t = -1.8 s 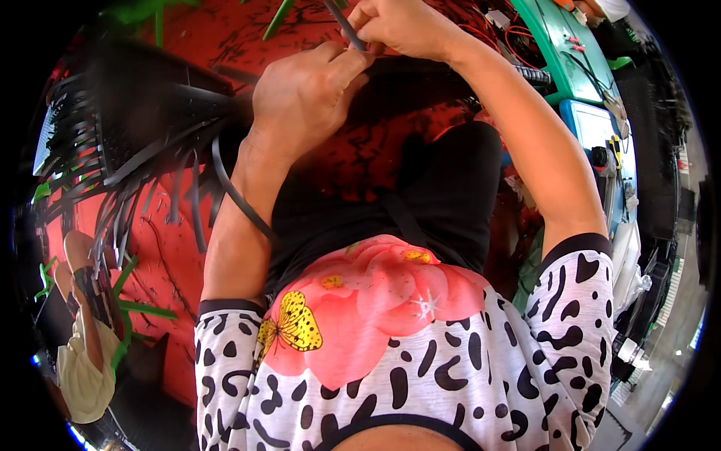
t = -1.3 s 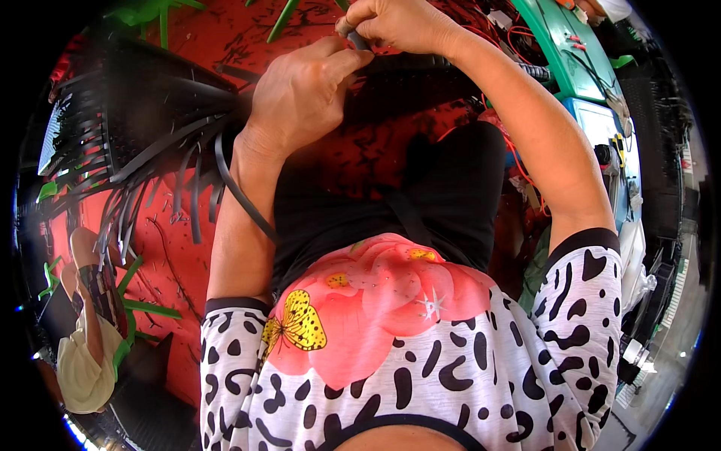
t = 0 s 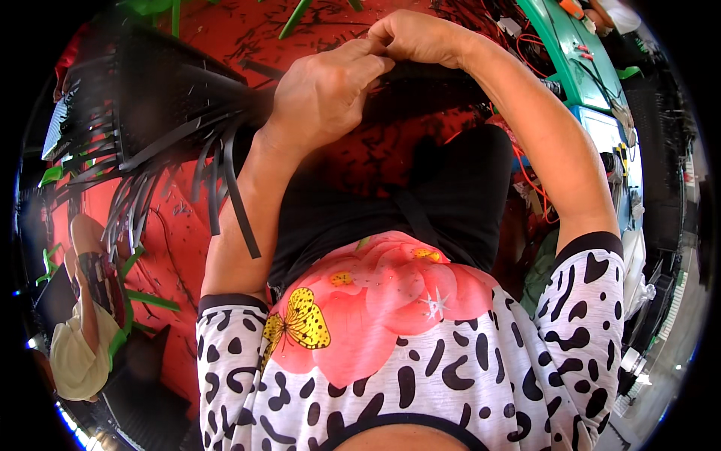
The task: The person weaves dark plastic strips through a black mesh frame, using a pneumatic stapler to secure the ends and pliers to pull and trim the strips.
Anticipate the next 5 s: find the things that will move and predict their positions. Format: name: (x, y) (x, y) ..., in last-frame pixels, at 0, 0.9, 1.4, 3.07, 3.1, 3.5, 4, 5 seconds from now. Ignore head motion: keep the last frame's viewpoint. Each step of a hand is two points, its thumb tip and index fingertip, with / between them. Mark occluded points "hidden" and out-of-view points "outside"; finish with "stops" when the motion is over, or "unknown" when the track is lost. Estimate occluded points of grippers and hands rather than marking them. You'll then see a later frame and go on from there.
black woven mesh frame: (397, 81) (381, 94) (390, 88) (385, 94) (384, 94) (382, 98) (383, 105) (397, 93)
dark plastic strip: (381, 53) (375, 65) (379, 36) (376, 64) (375, 64) (376, 68) (375, 72) hidden
left hand: (363, 77)/(382, 61) (367, 68)/(370, 29) (364, 74)/(368, 34) (363, 71)/(375, 55) (361, 68)/(376, 53) (361, 70)/(378, 53) (361, 79)/(371, 62) (357, 84)/(362, 70)
right hand: (383, 60)/(367, 62) (393, 80)/(392, 62) (394, 38)/(392, 26) (386, 77)/(393, 49) (386, 78)/(393, 49) (384, 78)/(394, 56) (391, 86)/(389, 61) (430, 81)/(437, 52)

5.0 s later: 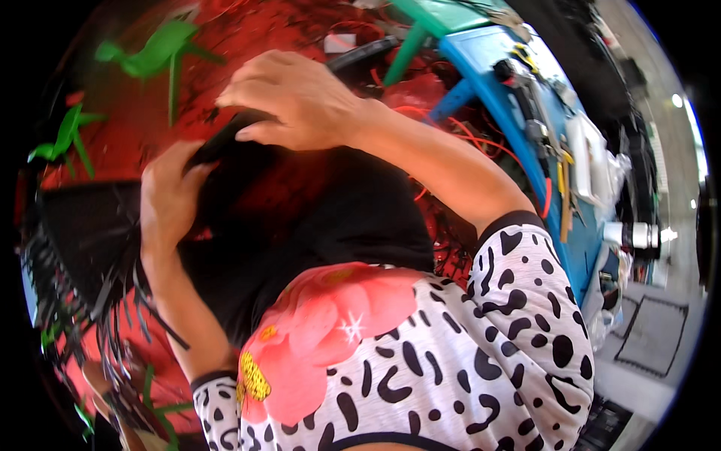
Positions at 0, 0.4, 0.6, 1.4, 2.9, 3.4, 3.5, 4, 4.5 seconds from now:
black woven mesh frame: (239, 147) (233, 140) (240, 146) (232, 154) (251, 161) (245, 170) (247, 168) (247, 166) (249, 162)
grey pneumatic stapler: (525, 99) (525, 99) (534, 102) (529, 56) (121, 358) (120, 343) (128, 333) (136, 302) (140, 280)
left hand: (201, 163)/(200, 148) (200, 157)/(197, 140) (212, 156)/(207, 140) (208, 153)/(199, 136) (231, 142)/(219, 154) (220, 132)/(216, 135) (223, 134)/(219, 135) stops
right hand: (247, 123)/(236, 95) (515, 98)/(537, 81) (535, 114)/(543, 104) (547, 72)/(548, 69) (309, 211)/(333, 211) (315, 189)/(342, 198) (314, 192)/(342, 200) (300, 202)/(332, 201) (303, 198)/(324, 189)

